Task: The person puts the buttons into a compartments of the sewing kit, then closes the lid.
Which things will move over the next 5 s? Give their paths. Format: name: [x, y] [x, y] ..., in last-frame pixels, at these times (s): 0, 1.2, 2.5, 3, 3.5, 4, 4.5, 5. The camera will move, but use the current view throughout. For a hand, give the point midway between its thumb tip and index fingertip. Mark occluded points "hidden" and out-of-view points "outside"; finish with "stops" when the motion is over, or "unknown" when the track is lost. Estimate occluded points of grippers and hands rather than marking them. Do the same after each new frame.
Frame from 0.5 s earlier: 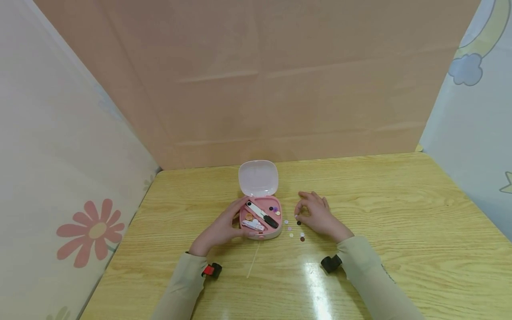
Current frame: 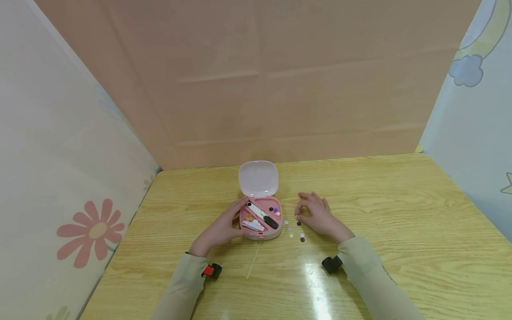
pale lavender button: [297, 217] [297, 214] [286, 205] [281, 206] [278, 207] stops
right hand: [302, 220] [304, 216] [291, 208] [286, 208] stops

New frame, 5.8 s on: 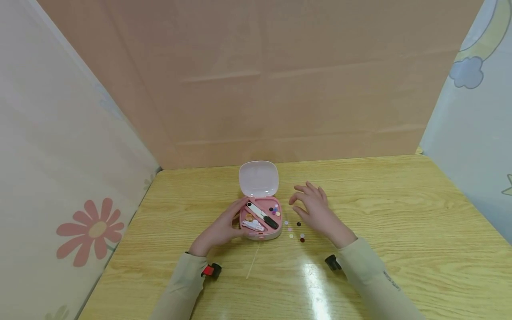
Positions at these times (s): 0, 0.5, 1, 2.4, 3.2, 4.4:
right hand: [297, 209] [304, 212] [306, 214] [303, 223] stops

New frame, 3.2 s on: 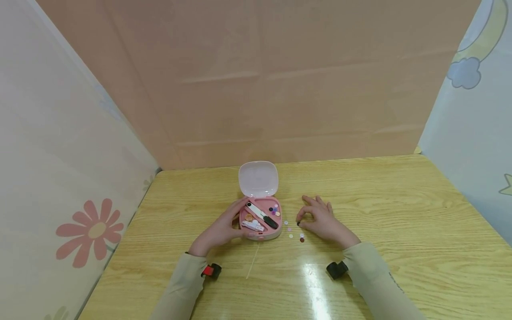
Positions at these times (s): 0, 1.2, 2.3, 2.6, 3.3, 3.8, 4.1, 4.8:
black button: [298, 223] [299, 222] [301, 216] [299, 211] [288, 205] [283, 207] [279, 209] [275, 210]
right hand: [305, 227] [305, 224] [307, 219] [305, 214] [293, 208] [287, 211] [283, 212] [281, 213]

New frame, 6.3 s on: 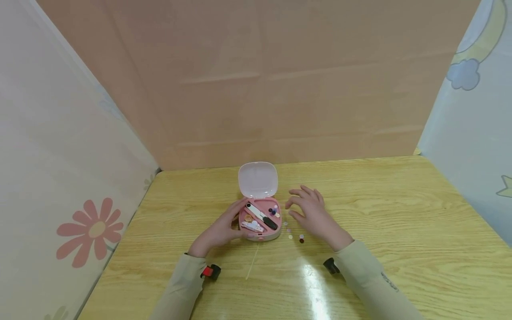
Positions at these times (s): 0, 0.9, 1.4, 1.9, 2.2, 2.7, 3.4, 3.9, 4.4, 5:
right hand: [292, 214] [302, 215] [306, 216] [309, 219] [310, 221] [307, 227] [306, 236] stops

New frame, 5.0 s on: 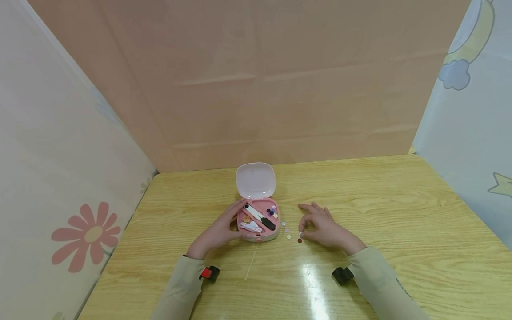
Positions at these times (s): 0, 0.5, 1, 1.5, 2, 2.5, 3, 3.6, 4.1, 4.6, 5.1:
white button: [300, 234] [301, 227] [299, 219] [296, 212] [290, 210] [281, 209] [275, 210] [274, 210] [272, 216] stops
right hand: [307, 237] [306, 231] [305, 224] [301, 217] [296, 213] [287, 212] [280, 213] [278, 213] [278, 212] [284, 211] [293, 212]

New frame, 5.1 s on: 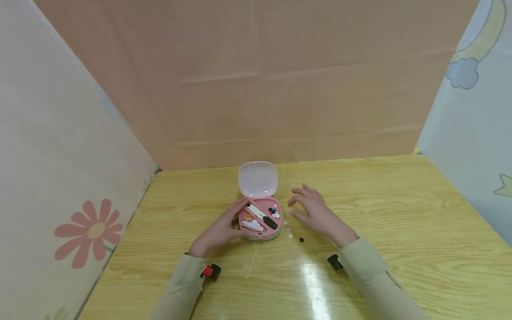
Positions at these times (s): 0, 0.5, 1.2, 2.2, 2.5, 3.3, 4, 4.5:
right hand: [294, 212] [304, 221] [304, 227] [305, 240] [305, 241] [308, 243] [308, 240] [309, 232]

